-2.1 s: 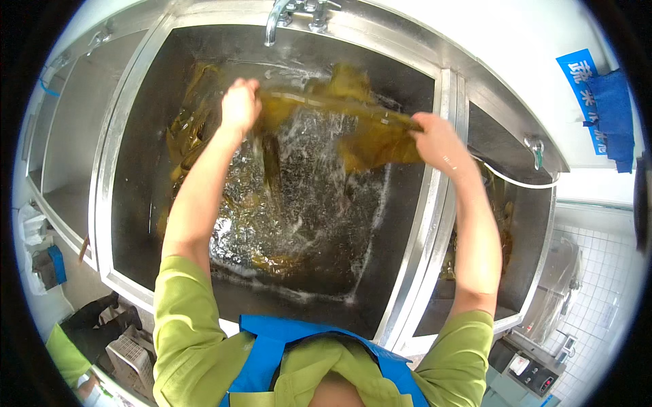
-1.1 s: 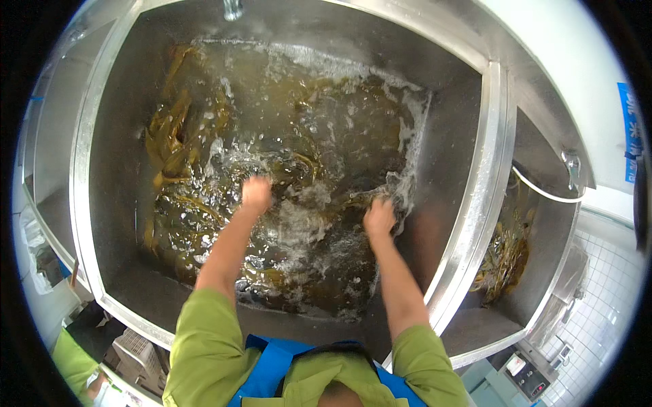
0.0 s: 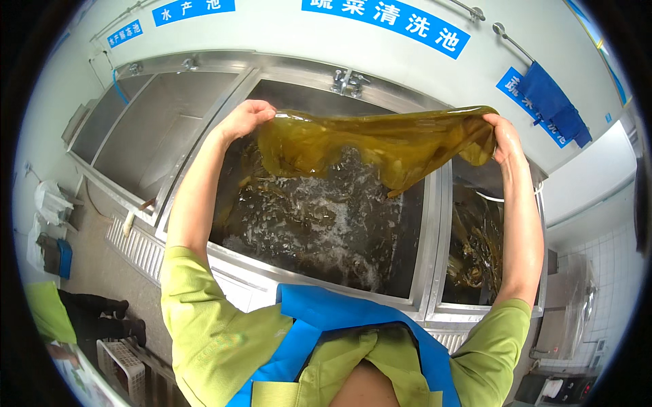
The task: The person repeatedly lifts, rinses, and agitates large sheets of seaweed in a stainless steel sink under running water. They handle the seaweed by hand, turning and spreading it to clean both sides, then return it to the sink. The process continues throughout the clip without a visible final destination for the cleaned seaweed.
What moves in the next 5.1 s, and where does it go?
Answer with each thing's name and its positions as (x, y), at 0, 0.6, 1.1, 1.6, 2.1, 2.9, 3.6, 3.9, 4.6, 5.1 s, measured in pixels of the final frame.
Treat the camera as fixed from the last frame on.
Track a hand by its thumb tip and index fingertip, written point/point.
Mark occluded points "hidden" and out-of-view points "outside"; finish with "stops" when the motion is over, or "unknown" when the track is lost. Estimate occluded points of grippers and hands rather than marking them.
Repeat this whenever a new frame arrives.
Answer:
olive-brown seaweed sheet: (379, 140) (394, 178) (411, 202) (417, 212) (403, 209) (385, 194) (349, 204) (339, 199) (371, 196) (373, 226)
left hand: (273, 113)/(269, 121) (319, 173)/(329, 161) (353, 241)/(375, 228) (382, 227)/(390, 227) (347, 246)/(353, 235) (348, 188)/(354, 200) (302, 261)/(302, 260) (258, 266)/(253, 256) (253, 276)/(251, 273) (259, 270)/(257, 269)
right hand: (484, 113)/(476, 114) (485, 119)/(474, 119) (467, 123)/(460, 126) (465, 147)/(459, 149) (454, 156)/(446, 157) (433, 148)/(424, 141) (400, 253)/(398, 248) (355, 215)/(361, 200) (380, 184)/(383, 185) (378, 242)/(379, 237)

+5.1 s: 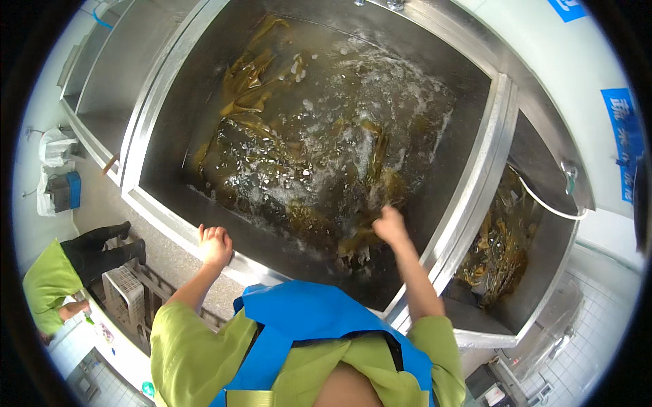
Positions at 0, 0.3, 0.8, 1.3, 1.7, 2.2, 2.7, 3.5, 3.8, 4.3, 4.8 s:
olive-brown seaweed sheet: (375, 203) (491, 219) (513, 216) hidden hidden hidden hidden hidden hidden hidden hidden
olive-brown seaweed sheet: (309, 220) (309, 220) (303, 217) (300, 217) (356, 200) (342, 176) (406, 211) (354, 210) (403, 84) (307, 199) (308, 265)
left hand: (225, 235)/(224, 233) (231, 232)/(229, 229) (298, 203)/(297, 192) (277, 190)/(269, 196) (361, 205)/(360, 208) (313, 142)/(306, 138) (396, 211)/(389, 210) (327, 168)/(324, 173) (321, 72)/(322, 71) (308, 195)/(313, 188) (323, 235)/(328, 196)
right hand: (377, 220)/(382, 210) (580, 286)/(591, 263) (532, 247)/(539, 239) (366, 221)/(364, 222) (353, 206)/(349, 214) (389, 190)/(385, 193) (394, 195)/(383, 189) (386, 193)/(384, 197) (492, 91)/(488, 97) (334, 246)/(341, 223) (341, 258)/(336, 249)

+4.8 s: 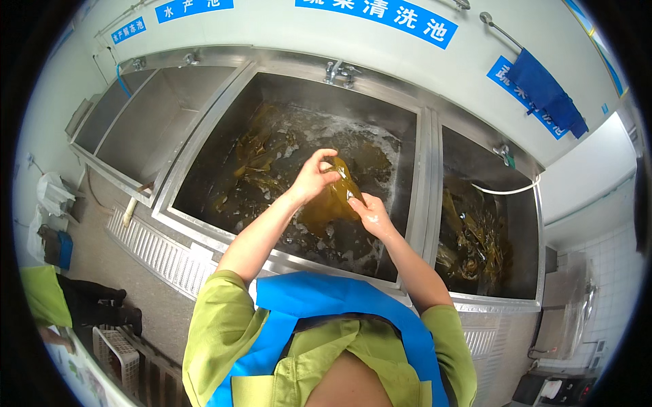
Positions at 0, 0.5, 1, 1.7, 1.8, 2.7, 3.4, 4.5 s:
olive-brown seaweed sheet: (332, 198) (374, 217) (400, 232) (414, 203) (421, 201) (426, 217) (406, 222) (393, 201)
left hand: (338, 176)/(337, 154) (375, 176)/(372, 158) (404, 226)/(409, 214) (406, 185)/(401, 179) (407, 229)/(414, 205) (458, 194)/(454, 180) (417, 204)/(425, 200) (330, 219)/(336, 216)
right hand: (351, 201)/(346, 201) (392, 197)/(381, 196) (419, 180)/(412, 184) (481, 154)/(470, 152) (477, 154)/(467, 151) (470, 170)/(456, 168) (446, 178)/(431, 177) (450, 145)/(434, 143)

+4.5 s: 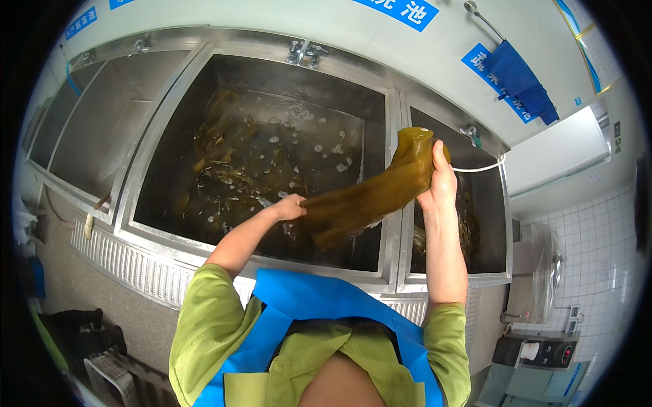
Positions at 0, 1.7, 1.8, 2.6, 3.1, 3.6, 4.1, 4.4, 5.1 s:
olive-brown seaweed sheet: (375, 195) (337, 184) (341, 186) (347, 190) (306, 233) (331, 162) (320, 205) (319, 191) (370, 173)
left hand: (304, 213)/(310, 209) (344, 191)/(338, 195) (330, 186)/(327, 190) (361, 203)/(356, 207) (308, 240)/(303, 236) (310, 176)/(298, 183) (327, 194)/(328, 195) (317, 160)/(312, 159) (341, 198)/(335, 170)
right hand: (441, 144)/(423, 139) (345, 187)/(336, 188) (345, 188)/(338, 191) (340, 197)/(332, 203) (322, 249)/(322, 251) (368, 156)/(366, 155) (340, 177)/(320, 183) (346, 170)/(339, 187) (405, 150)/(397, 154)

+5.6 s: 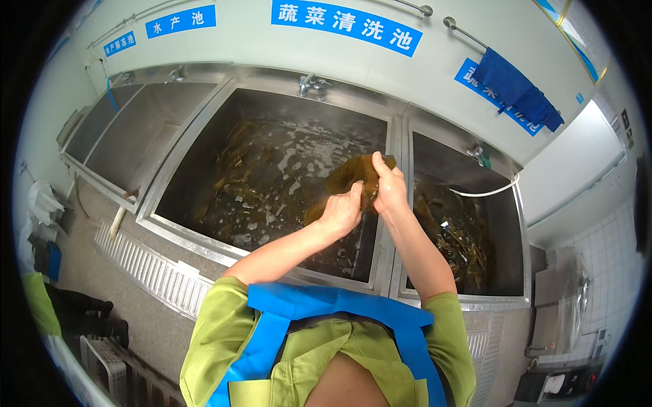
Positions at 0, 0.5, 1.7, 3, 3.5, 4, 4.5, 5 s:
olive-brown seaweed sheet: (351, 178) (346, 175) (332, 219) (351, 220) (340, 235) (317, 206) (319, 242) (317, 240)
left hand: (357, 204)/(358, 184) (315, 159)/(317, 154) (331, 192)/(343, 183) (347, 202)/(354, 195) (341, 221)/(336, 220) (300, 199)/(295, 201) (329, 230)/(325, 232) (333, 231)/(333, 231)
right hand: (379, 153)/(373, 158) (396, 134)/(387, 138) (354, 215)/(370, 197) (379, 195)/(368, 196) (330, 210)/(321, 209) (334, 174)/(327, 183) (314, 248)/(319, 248) (334, 229)/(325, 232)

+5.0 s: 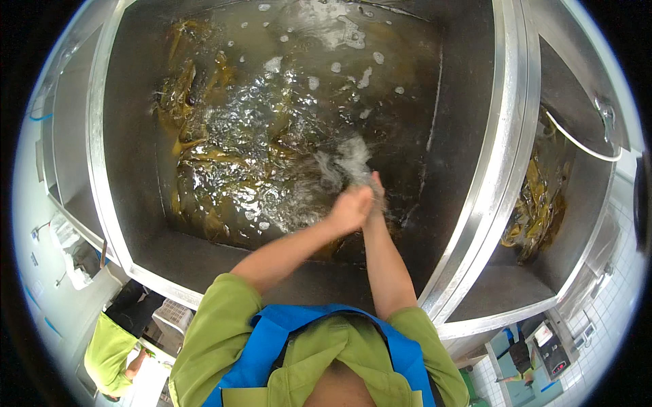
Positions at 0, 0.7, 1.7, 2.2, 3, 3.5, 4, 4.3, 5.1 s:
olive-brown seaweed sheet: (341, 209) (347, 226) (337, 156) (341, 203) (343, 165) (411, 114) (443, 119) (346, 180) (330, 201)
left hand: (366, 205)/(365, 203) (355, 209)/(348, 198) (312, 151)/(306, 144) (316, 193)/(314, 187) (314, 206)/(304, 210) (347, 26)/(352, 30) (277, 89)/(301, 74) (297, 204)/(293, 196) (303, 208)/(302, 209)
right hand: (368, 175)/(355, 173) (357, 204)/(363, 205) (371, 170)/(381, 173) (356, 179)/(350, 184) (351, 238)/(359, 235) (484, 100)/(461, 90) (487, 240)/(481, 223) (360, 245)/(365, 242) (333, 203)/(336, 209)

